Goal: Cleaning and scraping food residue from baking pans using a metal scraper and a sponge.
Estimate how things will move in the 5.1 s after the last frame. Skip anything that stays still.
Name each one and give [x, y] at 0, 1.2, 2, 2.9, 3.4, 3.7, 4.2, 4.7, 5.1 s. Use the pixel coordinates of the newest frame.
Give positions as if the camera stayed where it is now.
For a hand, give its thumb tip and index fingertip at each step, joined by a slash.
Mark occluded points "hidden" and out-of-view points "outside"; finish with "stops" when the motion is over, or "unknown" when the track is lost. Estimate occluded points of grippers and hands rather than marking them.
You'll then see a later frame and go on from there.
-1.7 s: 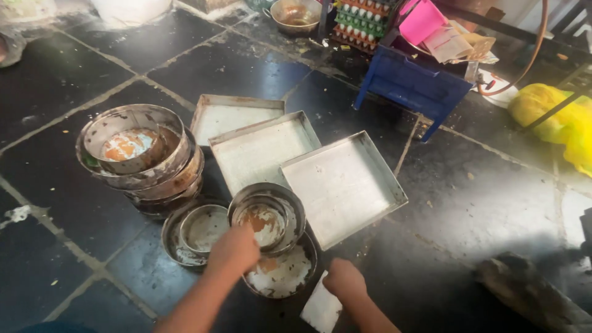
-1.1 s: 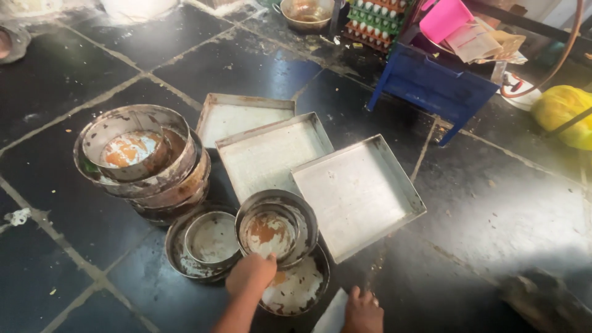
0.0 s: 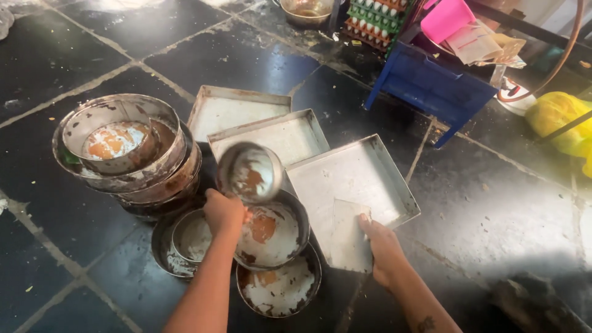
flat metal scraper: [351, 236] [359, 241] [345, 235] [333, 227] [346, 211] [323, 231] [321, 226] [341, 205] [346, 205]
small round cake tin: [250, 173] [259, 180] stops
large round cake tin: [269, 228] [317, 235] [345, 258] [343, 233] [341, 225] [337, 222] [344, 220] stops
left hand: [232, 191]/[229, 196] [294, 237]/[289, 222] [314, 263]/[315, 234] [313, 229]/[314, 208] [338, 252]/[323, 204] [308, 223]/[302, 197] [302, 232]/[297, 195] [301, 235]/[304, 195] [318, 241]/[315, 203]
right hand: [364, 218]/[352, 223] [365, 222]/[356, 217] [334, 223]/[351, 219] [323, 213]/[339, 201] [339, 197]/[347, 184] [318, 227]/[328, 193] [317, 210]/[331, 193] [335, 188]/[356, 174] [334, 192]/[349, 173]

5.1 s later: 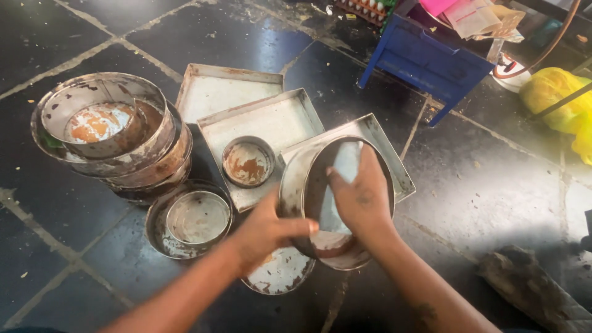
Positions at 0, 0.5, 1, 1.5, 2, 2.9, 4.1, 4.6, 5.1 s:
flat metal scraper: [339, 188] [305, 220] [308, 214] [327, 185] [329, 188] [318, 185] [300, 216] [329, 181] [299, 224]
large round cake tin: [336, 203] [324, 216] [331, 205] [340, 195] [345, 195] [334, 201] [321, 204] [317, 208] [319, 202]
left hand: [310, 225]/[307, 187] [280, 183]/[288, 180] [277, 212]/[292, 188] [281, 213]/[288, 178] [305, 228]/[305, 191] [278, 189]/[291, 178] [276, 182]/[284, 184] [287, 189]/[286, 179] [281, 185]/[286, 186]
right hand: [327, 174]/[342, 154] [293, 204]/[302, 173] [297, 202]/[313, 171] [316, 170]/[345, 144] [326, 166]/[351, 151] [311, 173]/[334, 146] [291, 201]/[307, 178] [328, 175]/[337, 158] [307, 216]/[312, 216]

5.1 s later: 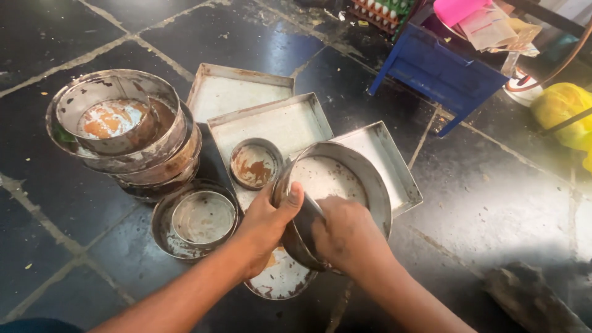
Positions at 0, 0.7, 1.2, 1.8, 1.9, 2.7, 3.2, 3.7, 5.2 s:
flat metal scraper: [311, 227] [323, 197] [340, 176] [319, 212] [314, 231] [330, 202] [316, 215] [301, 238] [393, 211]
large round cake tin: [332, 205] [327, 200] [340, 211] [347, 224] [342, 220] [337, 226] [336, 229] [333, 230] [334, 241]
left hand: [297, 187]/[298, 187] [307, 197]/[290, 184] [311, 209]/[298, 194] [292, 205]/[302, 193] [288, 204]/[297, 187] [282, 184]/[298, 193] [287, 173]/[304, 187] [295, 174]/[305, 189] [336, 238]/[307, 220]
right hand: [320, 219]/[325, 219] [339, 197]/[338, 190] [350, 188]/[353, 188] [313, 217]/[316, 201] [306, 229]/[309, 216] [315, 193]/[330, 169] [303, 206]/[318, 183] [299, 237]/[294, 207] [402, 202]/[421, 197]

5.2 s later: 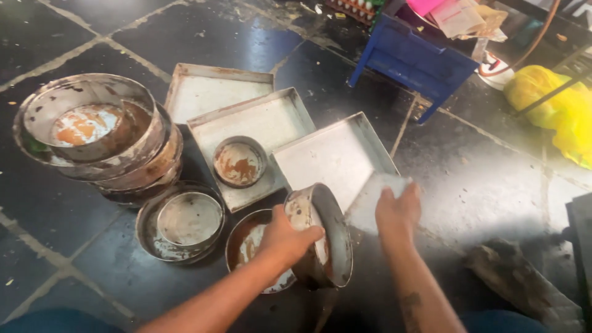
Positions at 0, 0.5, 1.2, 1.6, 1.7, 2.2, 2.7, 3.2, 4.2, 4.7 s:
flat metal scraper: [375, 202] [358, 238] [372, 212] [357, 195] [340, 203] [342, 207] [336, 206] [341, 206] [354, 179] [347, 177]
large round cake tin: [317, 235] [346, 243] [335, 221] [329, 212] [325, 219] [295, 192] [303, 179] [302, 175] [317, 201] [316, 203]
left hand: [319, 232]/[290, 216] [342, 242]/[312, 221] [327, 217]/[301, 189] [302, 209]/[297, 164] [307, 213]/[295, 169] [275, 181]/[264, 148] [283, 170]/[277, 137] [284, 164]/[274, 134] [292, 176]/[290, 165] [292, 177]/[289, 169]
right hand: [383, 193]/[401, 186] [376, 226]/[386, 223] [375, 217]/[383, 203] [363, 194]/[374, 183] [342, 199]/[346, 191] [342, 201]/[352, 183] [339, 201]/[347, 182] [343, 199]/[352, 169] [345, 176]/[366, 160] [339, 176]/[357, 160]

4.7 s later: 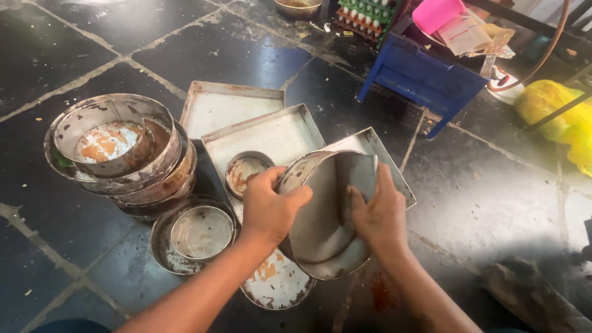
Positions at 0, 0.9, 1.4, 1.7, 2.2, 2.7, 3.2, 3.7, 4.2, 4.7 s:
flat metal scraper: [357, 188] [297, 230] [299, 235] [309, 222] [309, 237] [330, 218] [355, 208] [305, 251] [335, 250] [305, 257]
large round cake tin: [327, 214] [333, 223] [336, 225] [335, 234] [334, 245] [347, 225] [342, 211] [328, 233] [317, 209] [317, 197]
left hand: [305, 188]/[302, 180] [302, 178]/[311, 176] [305, 181]/[314, 174] [315, 195]/[320, 185] [328, 207]/[321, 180] [319, 218]/[321, 179] [323, 219]/[330, 188] [301, 206]/[311, 192] [291, 194]/[284, 166] [311, 177]/[297, 163]
right hand: [349, 187]/[367, 172] [306, 235]/[306, 199] [308, 238]/[308, 210] [327, 228]/[330, 216] [322, 226]/[312, 209] [332, 196]/[338, 188] [345, 172]/[342, 168] [309, 246]/[299, 233] [336, 236]/[340, 218] [304, 237]/[307, 235]

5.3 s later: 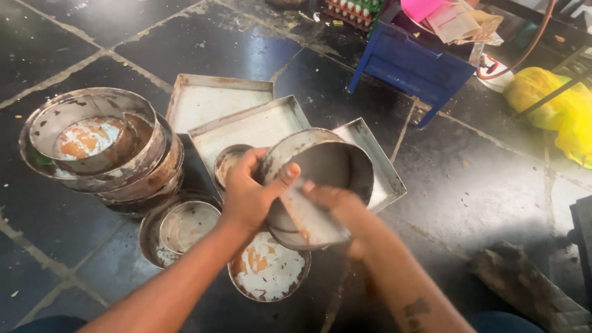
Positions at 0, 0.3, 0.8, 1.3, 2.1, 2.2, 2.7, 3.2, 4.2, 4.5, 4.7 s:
flat metal scraper: [313, 215] [329, 202] [338, 193] [310, 215] [336, 174] [330, 178] [313, 196] [340, 201] [345, 208] [297, 223] [339, 208]
large round cake tin: [316, 188] [327, 194] [310, 165] [326, 157] [322, 183] [316, 181] [302, 156] [304, 165] [301, 167] [305, 171] [295, 168]
left hand: [296, 169]/[286, 160] [314, 180]/[300, 163] [304, 155]/[281, 156] [313, 155]/[292, 152] [303, 163]/[294, 153] [297, 157]/[293, 160] [293, 155]/[285, 159] [293, 172]/[279, 161] [288, 190]/[270, 165] [283, 188]/[272, 170] [273, 181]/[262, 161]
right hand: [305, 193]/[300, 202] [327, 186]/[320, 166] [333, 185]/[343, 164] [301, 195]/[298, 195] [345, 165]/[330, 149] [339, 170]/[327, 149] [318, 189]/[309, 161] [345, 196]/[350, 160] [343, 197]/[348, 163] [312, 215]/[311, 198] [339, 204]/[347, 170]

